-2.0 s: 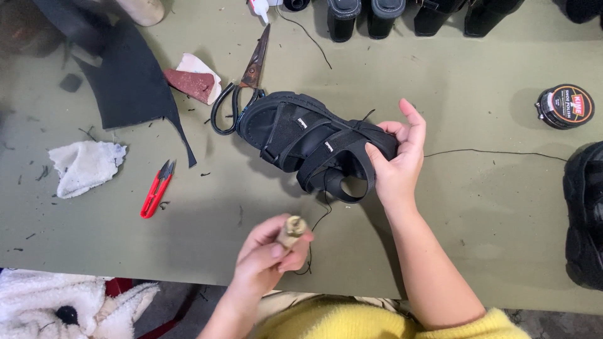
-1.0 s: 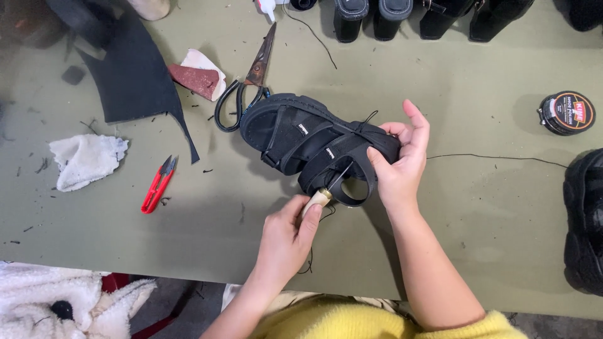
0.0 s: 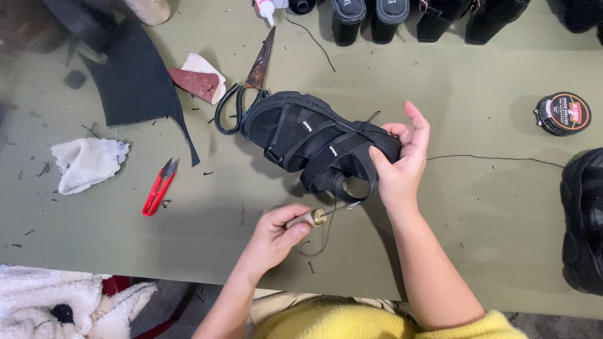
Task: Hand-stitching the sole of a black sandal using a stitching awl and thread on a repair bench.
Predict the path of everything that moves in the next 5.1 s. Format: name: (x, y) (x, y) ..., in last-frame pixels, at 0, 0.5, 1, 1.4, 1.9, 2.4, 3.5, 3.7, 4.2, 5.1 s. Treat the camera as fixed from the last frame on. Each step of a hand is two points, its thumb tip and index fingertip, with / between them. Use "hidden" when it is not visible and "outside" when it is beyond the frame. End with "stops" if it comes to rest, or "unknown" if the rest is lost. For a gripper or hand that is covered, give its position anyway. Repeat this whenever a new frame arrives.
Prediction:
black strappy sandal: (322, 141) (331, 133) (334, 139) (332, 134) (327, 136) stops
wooden-handled stitching awl: (315, 218) (96, 266) (305, 92) (305, 88) (300, 89) stops
long black stitching thread: (485, 157) (487, 156) (498, 156) (504, 150) (499, 153) (498, 153) (432, 152) (434, 152) (463, 154) (523, 159)
left hand: (312, 222)/(313, 222) (93, 273)/(152, 271) (311, 101)/(302, 89) (310, 97)/(306, 90) (304, 97)/(301, 94) stops
right hand: (367, 147)/(409, 106) (369, 146)/(406, 97) (373, 146)/(377, 114) (373, 125)/(370, 118) (373, 123)/(373, 124) (367, 123)/(381, 129) (375, 138)/(388, 139) (370, 139)/(383, 138) (364, 131)/(376, 137) (380, 131)/(377, 140)

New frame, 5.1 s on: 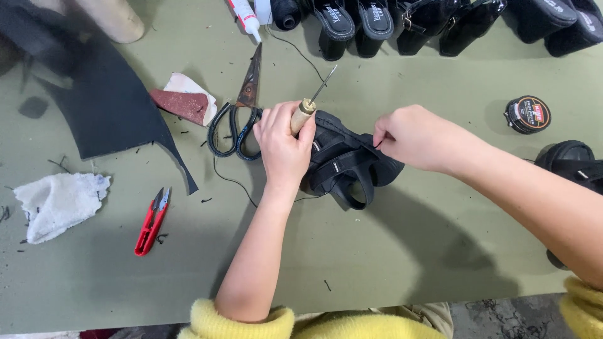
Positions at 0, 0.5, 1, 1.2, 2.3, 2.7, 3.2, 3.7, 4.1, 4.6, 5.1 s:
long black stitching thread: (523, 159) (511, 157) (521, 151) (395, 148) (489, 148) (488, 152) (502, 154) (492, 155) (505, 164) (494, 170) (486, 175)
right hand: (388, 142)/(383, 150) (371, 136)/(376, 145) (394, 136)/(384, 148) (404, 139)/(399, 157) (407, 104)/(396, 114) (403, 113)/(375, 105) (424, 113)/(399, 95) (400, 170)/(396, 150) (450, 124)/(445, 131) unknown

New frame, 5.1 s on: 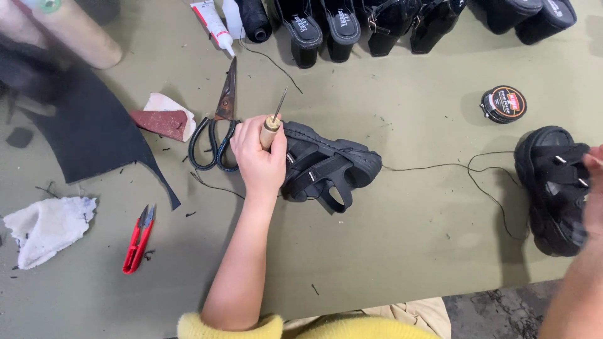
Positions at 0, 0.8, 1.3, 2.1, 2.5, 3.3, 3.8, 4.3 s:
black strappy sandal: (316, 163) (313, 156) (317, 151) (309, 159) (309, 161) (311, 161) (312, 162) (311, 177)
wooden-handled stitching awl: (271, 125) (263, 132) (321, 192) (300, 193) (303, 198) (303, 215) (305, 220) (274, 252)
left hand: (278, 125)/(279, 127) (273, 135)/(271, 127) (324, 197)/(321, 173) (310, 200)/(316, 194) (305, 214)/(314, 207) (296, 228)/(287, 234) (298, 232)/(291, 238) (283, 255)/(271, 233)
right hand: (585, 156)/(590, 153) (356, 164)/(352, 127) (350, 166)/(368, 122) (349, 170)/(352, 136) (351, 168)/(356, 139) (352, 171)/(360, 145) (351, 172)/(372, 137) (352, 177)/(352, 156)

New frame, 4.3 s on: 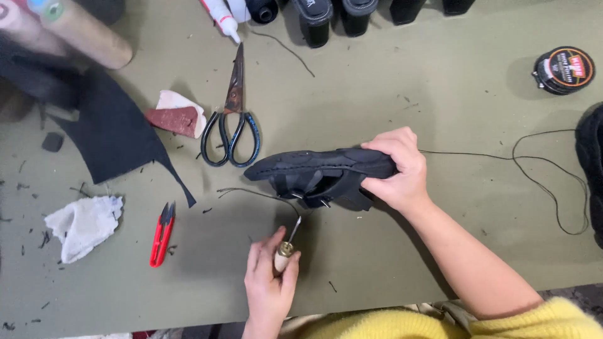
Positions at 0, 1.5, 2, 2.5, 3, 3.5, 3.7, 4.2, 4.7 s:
black strappy sandal: (320, 173) (322, 185) (323, 182) (320, 186) (321, 189) (330, 200) stops
wooden-handled stitching awl: (285, 251) (319, 234) (322, 222) (320, 221) (320, 222) (316, 231) (318, 232) (322, 233) (333, 234)
left hand: (294, 255)/(281, 233) (317, 248)/(313, 221) (319, 233)/(318, 210) (319, 229)/(316, 214) (319, 232)/(317, 217) (314, 245)/(312, 219) (317, 240)/(316, 225) (320, 246)/(313, 226) (330, 250)/(322, 229)
right hand: (367, 172)/(366, 149) (365, 185)/(361, 165) (369, 183)/(365, 160) (365, 187)/(362, 162) (368, 193)/(361, 164) (373, 197)/(362, 172) (373, 198)/(362, 171) (375, 197)/(367, 171) (381, 197)/(372, 170)

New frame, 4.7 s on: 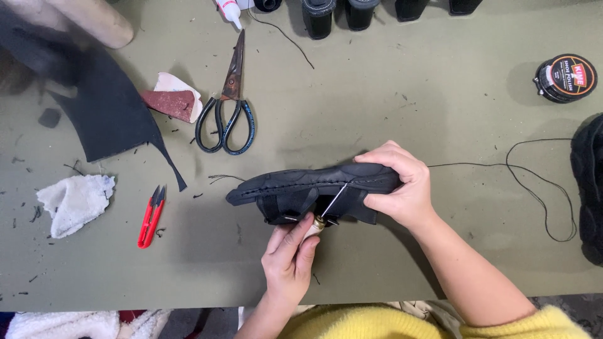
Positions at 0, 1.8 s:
wooden-handled stitching awl: (317, 225) (340, 151)
left hand: (313, 240)/(306, 220) (358, 139)/(335, 149)
right hand: (368, 191)/(360, 163) (358, 197)/(351, 173)

